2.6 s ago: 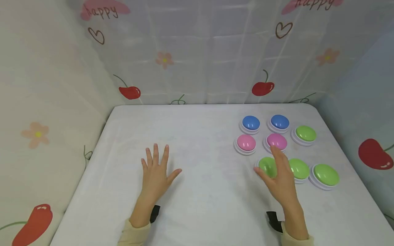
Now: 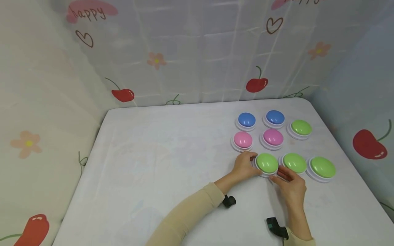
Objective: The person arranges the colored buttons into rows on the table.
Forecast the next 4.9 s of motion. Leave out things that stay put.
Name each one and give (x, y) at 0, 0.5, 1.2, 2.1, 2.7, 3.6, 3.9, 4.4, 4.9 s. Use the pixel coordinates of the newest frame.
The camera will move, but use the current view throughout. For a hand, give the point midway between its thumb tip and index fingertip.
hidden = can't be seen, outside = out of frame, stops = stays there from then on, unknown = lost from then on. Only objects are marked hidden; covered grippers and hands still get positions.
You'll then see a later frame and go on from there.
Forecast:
green button with white base: (267, 164) (266, 164) (263, 159) (216, 134) (187, 128) (170, 129) (170, 131) (167, 133) (168, 134)
left hand: (262, 164) (260, 165) (257, 159) (211, 137) (183, 131) (167, 134) (166, 135) (164, 137) (165, 138)
right hand: (277, 171) (276, 172) (272, 165) (226, 139) (197, 130) (180, 131) (179, 132) stops

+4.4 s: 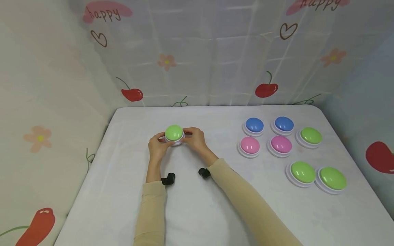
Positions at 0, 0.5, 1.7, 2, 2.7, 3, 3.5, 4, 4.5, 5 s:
left hand: (171, 138) (171, 139) (170, 138) (177, 133) (225, 136) (236, 136) (242, 141) (244, 142) (245, 144) (245, 146)
right hand: (184, 135) (184, 136) (188, 137) (197, 136) (257, 132) (267, 138) (265, 145) (264, 148) (263, 150) (260, 150)

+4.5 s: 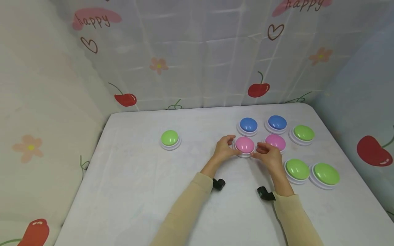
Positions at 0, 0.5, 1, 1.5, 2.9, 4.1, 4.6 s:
pink button with white base: (244, 146) (244, 146) (244, 146) (243, 145) (212, 133) (194, 136) (192, 137)
left hand: (240, 144) (240, 146) (240, 147) (239, 146) (209, 136) (192, 140) (190, 141)
right hand: (257, 149) (254, 150) (253, 150) (253, 149) (222, 136) (203, 137) (201, 138)

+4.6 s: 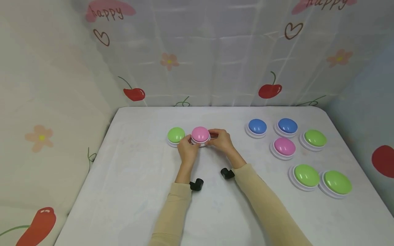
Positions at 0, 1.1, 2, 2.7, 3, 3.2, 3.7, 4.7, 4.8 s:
left hand: (198, 139) (196, 140) (197, 138) (236, 148) (253, 154) (264, 156) (285, 159) (293, 168) (293, 170)
right hand: (208, 137) (206, 137) (213, 139) (247, 159) (273, 167) (296, 171) (320, 183) (316, 186) (316, 186)

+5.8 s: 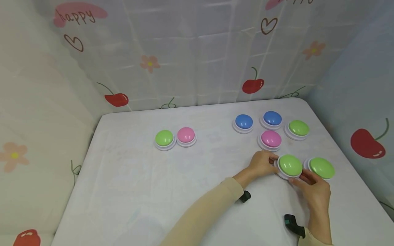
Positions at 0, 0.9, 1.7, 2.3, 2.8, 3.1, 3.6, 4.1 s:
green button with white base: (289, 166) (275, 149) (241, 130) (225, 126) (217, 127) (215, 127) (212, 131) (209, 132)
left hand: (281, 164) (268, 151) (236, 133) (221, 130) (213, 132) (211, 132) (211, 137) (209, 138)
right hand: (299, 175) (285, 156) (251, 135) (236, 130) (226, 130) (224, 131) (220, 133) (219, 134)

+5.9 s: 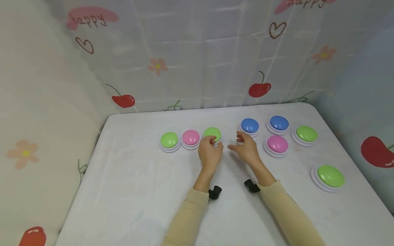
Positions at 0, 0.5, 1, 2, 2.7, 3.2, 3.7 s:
blue button with white base: (249, 126) (249, 126) (249, 127) (246, 129) (243, 133) (238, 136) (235, 137)
left hand: (220, 140) (240, 132) (242, 129) (242, 132) (241, 138) (237, 141) (236, 142)
right hand: (235, 139) (255, 135) (258, 130) (254, 133) (250, 137) (246, 139) (243, 139)

